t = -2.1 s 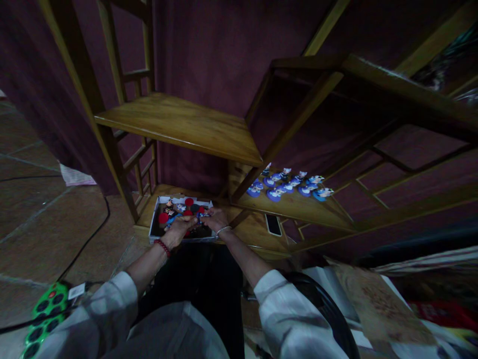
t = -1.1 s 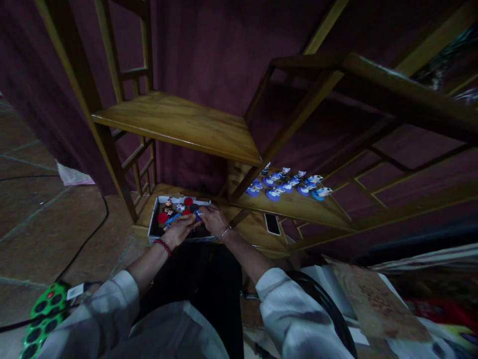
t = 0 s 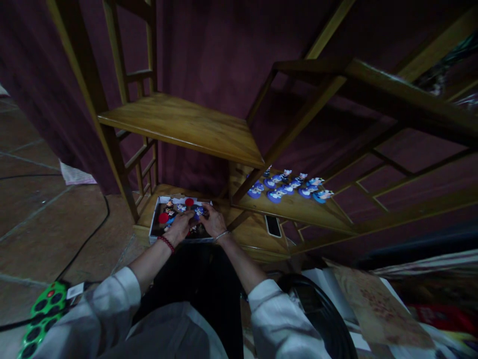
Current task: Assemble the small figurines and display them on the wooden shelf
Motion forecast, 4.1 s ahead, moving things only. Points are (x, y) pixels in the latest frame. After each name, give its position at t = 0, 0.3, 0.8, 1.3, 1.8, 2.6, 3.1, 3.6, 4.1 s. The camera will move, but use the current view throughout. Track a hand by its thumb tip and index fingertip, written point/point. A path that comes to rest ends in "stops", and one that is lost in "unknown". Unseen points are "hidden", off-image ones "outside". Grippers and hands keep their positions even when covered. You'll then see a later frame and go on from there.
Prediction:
white figurine with purple base: (199, 211) (199, 210) (205, 214) (212, 222) (232, 231) (238, 236) (252, 234) (276, 238) (308, 227)
left hand: (196, 214)/(194, 213) (195, 211)/(194, 210) (202, 217)/(199, 215) (210, 224)/(208, 223) (232, 236)/(229, 232) (238, 240)/(236, 236) (252, 239)/(249, 234) (273, 243)/(272, 234) (302, 236)/(308, 230)
right hand: (202, 217)/(200, 204) (199, 219)/(202, 209) (202, 222)/(205, 215) (212, 230)/(211, 228) (228, 241)/(228, 235) (238, 239)/(238, 228) (249, 244)/(251, 230) (273, 249)/(276, 233) (304, 239)/(309, 221)

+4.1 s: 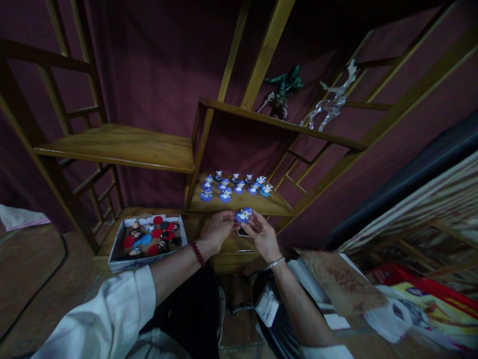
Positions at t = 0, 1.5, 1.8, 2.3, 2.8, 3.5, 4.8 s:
white figurine with purple base: (243, 214) (245, 197) stops
left hand: (239, 222)/(241, 217) (249, 214)/(257, 208) (250, 213)/(257, 208) (251, 214)/(255, 206) (251, 214)/(254, 205) (245, 218)/(249, 209) (245, 217)/(248, 212)
right hand: (242, 225)/(247, 211) (244, 204)/(249, 189) (244, 204)/(249, 189) (244, 204)/(246, 190) (244, 203)/(247, 190) (248, 203)/(250, 195) (247, 211)/(247, 204)

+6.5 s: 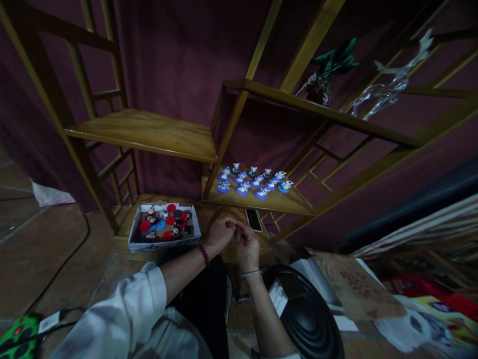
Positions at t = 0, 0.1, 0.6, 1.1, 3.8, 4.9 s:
left hand: (231, 225)/(238, 225) (227, 227)/(233, 226) (204, 235)/(209, 234) (192, 234)/(196, 235) (169, 235)/(163, 236) (168, 235)/(164, 237)
right hand: (238, 231)/(235, 223) (233, 233)/(230, 225) (210, 241)/(207, 233) (198, 239)/(193, 233) (172, 232)/(174, 235) (172, 233)/(174, 236)

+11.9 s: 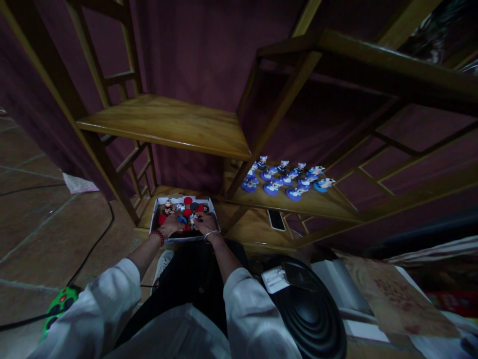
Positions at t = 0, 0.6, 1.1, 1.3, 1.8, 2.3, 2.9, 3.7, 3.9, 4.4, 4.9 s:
left hand: (185, 227)/(186, 222) (193, 223)/(194, 215) (190, 220)/(190, 210) (189, 220)/(190, 211) (190, 220)/(190, 213) (191, 219)/(191, 215) (191, 220)/(192, 217) stops

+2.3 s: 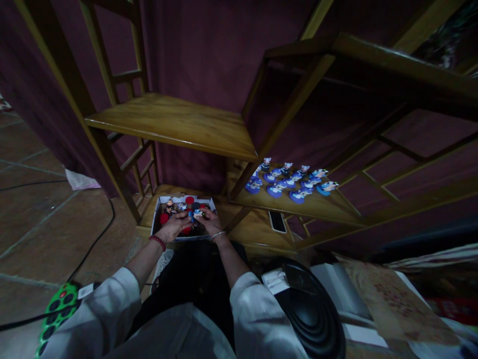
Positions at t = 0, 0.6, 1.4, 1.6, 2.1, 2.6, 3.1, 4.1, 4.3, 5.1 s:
left hand: (193, 219)/(193, 214) (193, 220)/(194, 216) (193, 220)/(192, 218) (192, 221)/(192, 219) (192, 221)/(191, 219) (193, 223)/(193, 219) (190, 225)/(191, 220) (191, 225)/(185, 222) (191, 223)/(188, 220) (195, 218)/(192, 215)
right hand: (195, 217)/(197, 210) (195, 217)/(195, 211) (193, 217)/(191, 212) (193, 218)/(190, 212) (193, 218)/(192, 212) (192, 217)/(194, 214) (192, 218)/(192, 213) (193, 221)/(187, 215) (192, 220)/(187, 213) (197, 218)/(195, 210)

